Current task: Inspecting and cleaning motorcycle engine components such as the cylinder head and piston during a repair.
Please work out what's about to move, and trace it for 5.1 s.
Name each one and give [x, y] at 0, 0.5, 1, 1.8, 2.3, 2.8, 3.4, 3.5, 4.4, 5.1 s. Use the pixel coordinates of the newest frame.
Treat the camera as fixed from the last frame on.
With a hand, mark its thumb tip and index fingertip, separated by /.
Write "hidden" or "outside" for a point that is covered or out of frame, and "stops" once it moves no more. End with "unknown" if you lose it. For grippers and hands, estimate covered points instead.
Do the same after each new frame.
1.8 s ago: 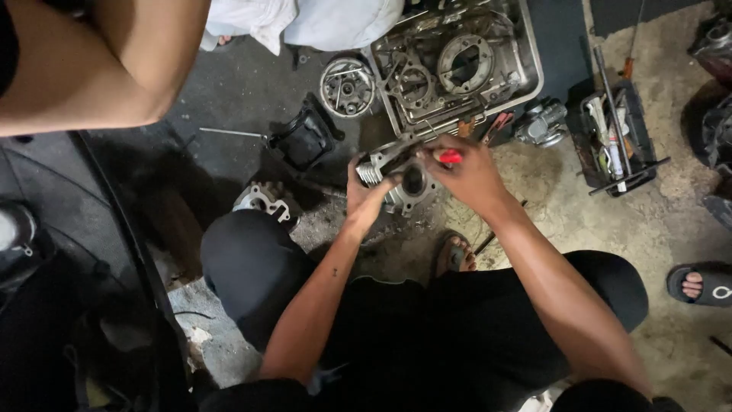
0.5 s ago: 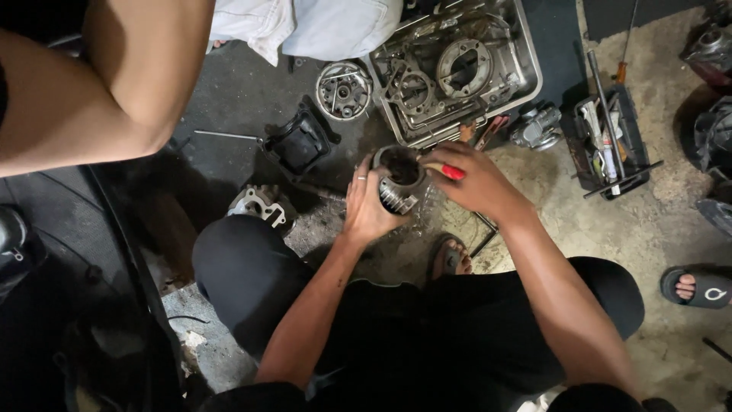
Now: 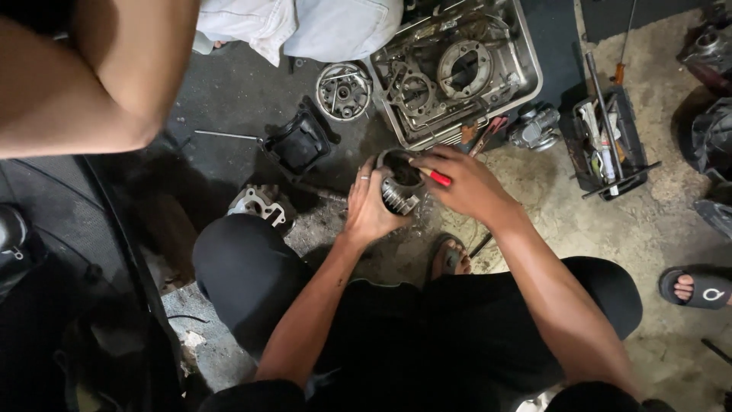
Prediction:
finned metal cylinder head: [399, 181] [399, 184] [397, 218] [413, 273] [409, 225] [394, 201] [400, 211] [403, 217] [400, 211] [408, 223]
red-tipped wooden brush: [430, 174] [432, 171] [488, 144] [445, 216] [432, 207] [424, 194] [424, 197] [424, 201] [429, 197] [427, 208]
left hand: [411, 219]/[390, 174] [413, 218]/[391, 175] [397, 185]/[363, 165] [405, 207]/[375, 182] [389, 171]/[359, 170] [382, 157]/[358, 160] [392, 171]/[365, 168] [395, 173]/[364, 169] [397, 178]/[374, 165] [403, 184]/[379, 159]
right hand: [424, 178]/[414, 166] [424, 177]/[417, 165] [481, 132]/[476, 127] [427, 204]/[430, 207] [420, 199]/[423, 211] [410, 187]/[413, 202] [412, 187]/[423, 191] [412, 193]/[421, 197] [414, 183]/[422, 184] [411, 203]/[424, 206]

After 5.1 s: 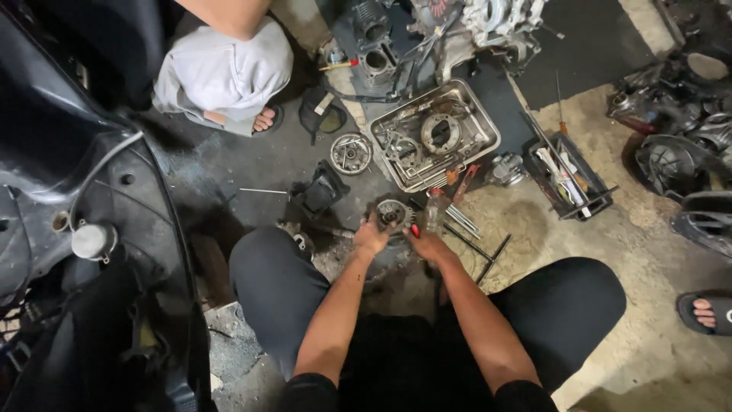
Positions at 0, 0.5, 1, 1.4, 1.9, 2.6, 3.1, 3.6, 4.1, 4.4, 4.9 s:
finned metal cylinder head: [391, 217] [404, 250] [409, 244] stops
red-tipped wooden brush: [414, 230] [458, 206] [450, 191] [442, 188] [462, 201] [470, 194] [492, 215] [492, 215] [492, 215] [492, 215] hidden
black and olive cloth: [323, 112] [323, 112] [323, 112] [323, 112] [335, 87] [344, 100] [383, 151] [418, 186] [420, 176] [438, 172] [435, 175]
left hand: [394, 220]/[374, 209] [402, 219]/[388, 210] [402, 176]/[389, 169] [358, 147]/[353, 148] [343, 129]/[335, 128] [339, 112]/[330, 108] [384, 129]/[398, 115] [381, 146]/[363, 178] [409, 170]/[405, 166] [417, 170]/[414, 165] [434, 173]/[430, 157]
right hand: [401, 229]/[416, 239] [441, 169]/[444, 182] [430, 175]/[432, 174] [443, 192]/[442, 185] [470, 207]/[474, 205] [470, 205]/[470, 198] [406, 186]/[417, 159] [446, 161]/[458, 158] [428, 182]/[437, 176] [450, 161]/[464, 155] [439, 201]/[443, 169]

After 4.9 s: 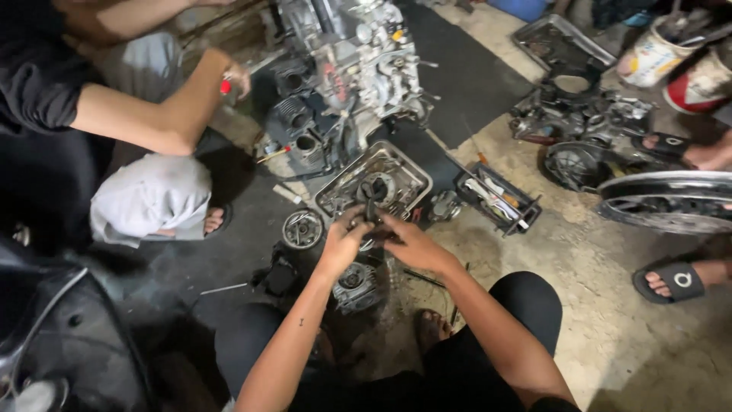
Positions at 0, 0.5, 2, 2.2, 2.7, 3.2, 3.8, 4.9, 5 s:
black and olive cloth: [372, 222] [396, 230] [395, 249] [396, 236] [382, 247] [380, 236] [380, 235] [395, 233] [404, 233]
left hand: [368, 222]/[364, 208] [375, 225]/[388, 208] [372, 225]/[373, 224] [371, 228]/[370, 228] [371, 212]/[356, 233] [374, 223]/[366, 220] [370, 213]/[359, 194] [389, 216]/[386, 195] [397, 215]/[391, 199]
right hand: [379, 245]/[377, 215] [405, 227]/[401, 190] [403, 226]/[407, 217] [401, 220]/[402, 206] [400, 215]/[402, 204] [412, 200]/[410, 192] [401, 201]/[399, 192] [402, 230]/[411, 205] [405, 231]/[414, 217]

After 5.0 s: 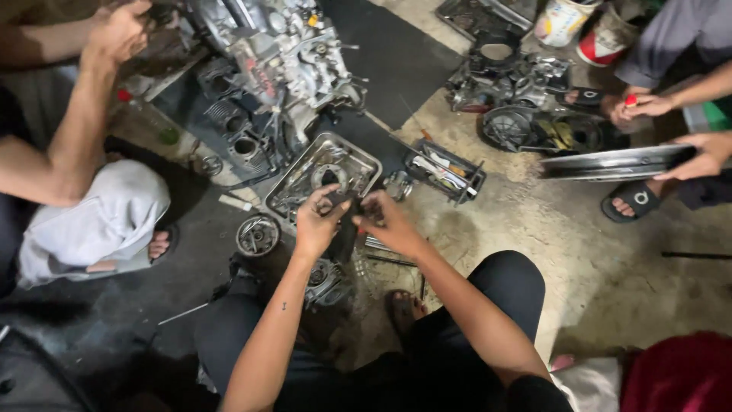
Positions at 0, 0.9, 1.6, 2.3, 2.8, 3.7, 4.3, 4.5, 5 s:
black and olive cloth: [344, 222] [351, 216] [353, 220] [358, 213] [349, 218] [336, 217] [342, 228] [339, 230] [328, 264]
left hand: [345, 206]/[337, 191] [341, 215]/[341, 198] [313, 210]/[319, 200] [321, 208]/[311, 188] [346, 226]/[328, 188] [342, 231]/[334, 193] [334, 237]/[342, 203] [331, 236]/[341, 206] [321, 257]/[346, 239]
right hand: [354, 220]/[362, 204] [351, 221]/[354, 215] [376, 185]/[374, 179] [396, 181]/[389, 164] [357, 206]/[353, 176] [353, 226]/[347, 218] [361, 219]/[356, 208] [364, 219]/[357, 208] [357, 238]/[350, 233]

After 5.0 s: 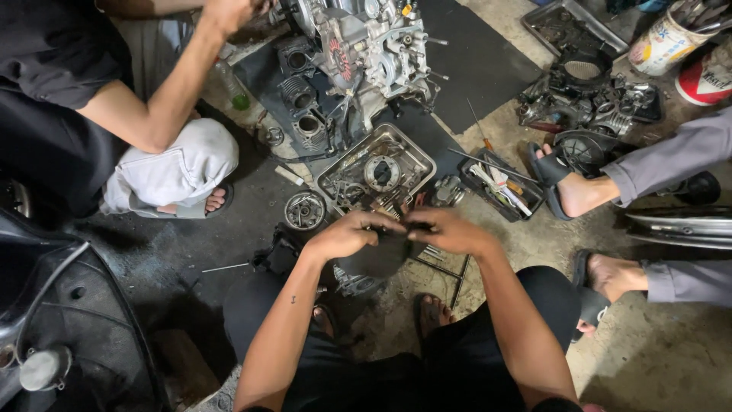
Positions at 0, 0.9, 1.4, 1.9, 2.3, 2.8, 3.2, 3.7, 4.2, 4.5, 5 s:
black and olive cloth: [377, 251] [400, 213] [382, 242] [410, 221] [402, 202] [384, 219] [381, 223] [384, 216] [399, 219] [359, 201] [363, 195]
clear plastic bottle with red cap: [397, 282] [397, 282] [397, 282] [397, 282] [397, 282] [397, 282] [397, 282] [397, 282] [397, 282] [397, 282] [399, 255]
left hand: [374, 242]/[402, 230] [357, 190]/[360, 182] [395, 222]/[401, 205] [402, 224]/[394, 214] [375, 201]/[370, 200] [368, 200]/[365, 204] [367, 200]/[363, 208] [368, 200]/[366, 206] [400, 217]/[397, 205] [373, 194]/[370, 188] [361, 192]/[362, 188]
right hand: [411, 232]/[403, 225] [439, 199]/[442, 193] [397, 245]/[402, 240] [417, 204]/[415, 203] [424, 198]/[425, 193] [410, 210]/[408, 192] [410, 209]/[408, 201] [408, 207]/[412, 191] [416, 196]/[413, 192] [403, 203]/[404, 206] [383, 269]/[405, 247]

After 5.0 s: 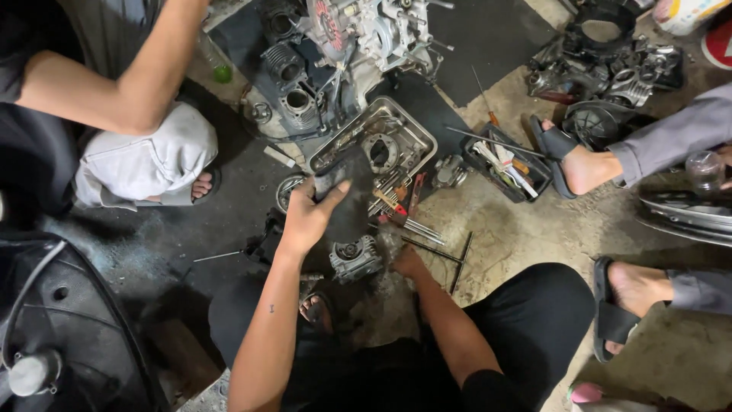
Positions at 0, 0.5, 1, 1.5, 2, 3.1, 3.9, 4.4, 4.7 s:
finned metal cylinder head: [356, 259] [356, 259] [356, 259] [356, 259] [356, 259] [354, 247] [348, 247] [338, 237] [332, 233]
black and olive cloth: [345, 190] [338, 178] [330, 175] [349, 199] [362, 201] [391, 273] [380, 258] [368, 235] [370, 231]
clear plastic bottle with red cap: [390, 246] [414, 196] [413, 199] hidden hidden [423, 209] stops
left hand: [343, 187]/[344, 182] [338, 180]/[337, 180] [330, 185]/[332, 187] [341, 177]/[344, 182] [355, 194]/[325, 177] [352, 256]/[335, 256] [324, 239]/[329, 258] [350, 248]/[317, 240] [349, 255]/[314, 238]
right hand: [375, 257]/[397, 232] [419, 223]/[432, 200] [424, 218]/[435, 195] [367, 217]/[367, 200] [378, 180]/[390, 164] [380, 258]/[387, 238] [365, 242]/[373, 234] [357, 232]/[364, 225] [358, 230]/[365, 224]

